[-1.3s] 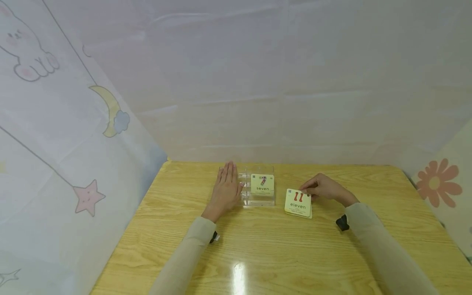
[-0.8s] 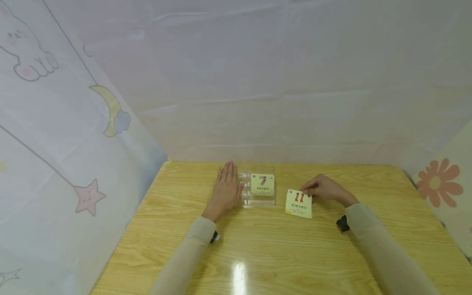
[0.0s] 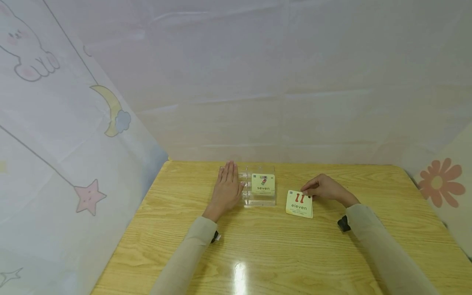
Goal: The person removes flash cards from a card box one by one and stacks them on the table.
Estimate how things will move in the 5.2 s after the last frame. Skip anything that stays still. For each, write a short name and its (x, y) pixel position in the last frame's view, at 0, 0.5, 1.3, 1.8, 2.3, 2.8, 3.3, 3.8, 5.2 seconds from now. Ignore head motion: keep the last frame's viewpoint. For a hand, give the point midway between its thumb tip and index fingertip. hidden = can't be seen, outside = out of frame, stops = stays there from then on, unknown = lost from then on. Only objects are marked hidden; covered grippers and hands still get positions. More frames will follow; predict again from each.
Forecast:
right hand: (309, 193) (309, 189) (308, 186) (302, 184) (299, 181) (293, 178) (285, 178) (278, 179) (269, 183)

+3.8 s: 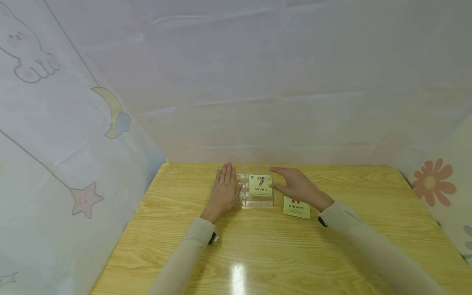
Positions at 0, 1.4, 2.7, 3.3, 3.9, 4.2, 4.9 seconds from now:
right hand: (275, 179) (266, 184) (264, 183) (264, 184) (262, 183) stops

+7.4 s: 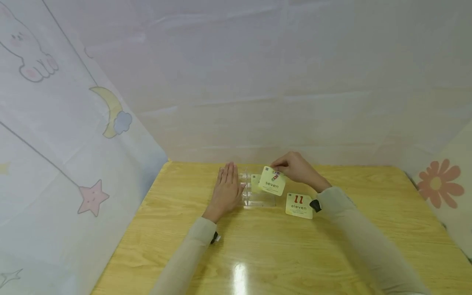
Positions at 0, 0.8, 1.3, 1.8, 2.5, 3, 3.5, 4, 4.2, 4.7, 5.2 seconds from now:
yellow flash card with purple 7: (272, 181) (284, 188) (290, 194) (293, 196) (297, 200) stops
right hand: (277, 169) (289, 177) (295, 181) (298, 184) (302, 187) (302, 189) stops

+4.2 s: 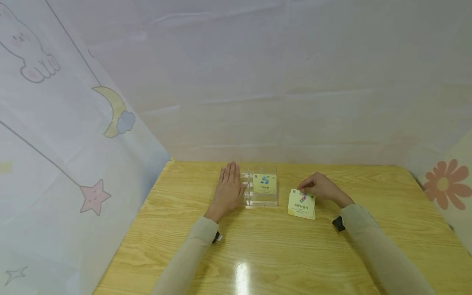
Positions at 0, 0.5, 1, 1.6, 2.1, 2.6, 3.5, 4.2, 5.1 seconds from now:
right hand: (306, 191) (306, 192) (306, 191) (306, 190) (303, 187) (300, 183) (291, 177) (280, 178) (268, 184)

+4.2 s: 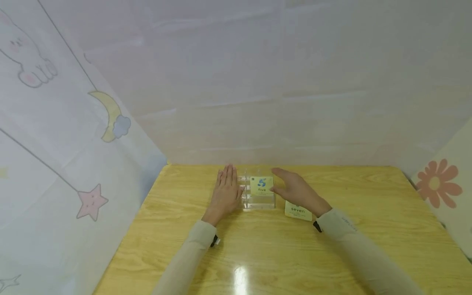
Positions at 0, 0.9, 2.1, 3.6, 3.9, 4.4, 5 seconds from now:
right hand: (277, 180) (265, 186) stops

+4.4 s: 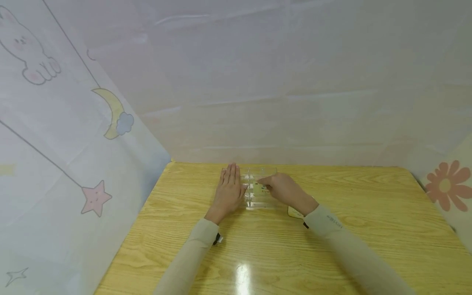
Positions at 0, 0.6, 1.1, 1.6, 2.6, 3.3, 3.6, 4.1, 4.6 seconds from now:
yellow flash card with blue 5: (262, 188) (263, 188) (264, 186) (265, 184) (278, 183) (285, 185) (290, 189) (296, 195) (299, 200)
right hand: (267, 186) (266, 185) (266, 183) (269, 178) (286, 174) (294, 175) (298, 177) (304, 183) (306, 188)

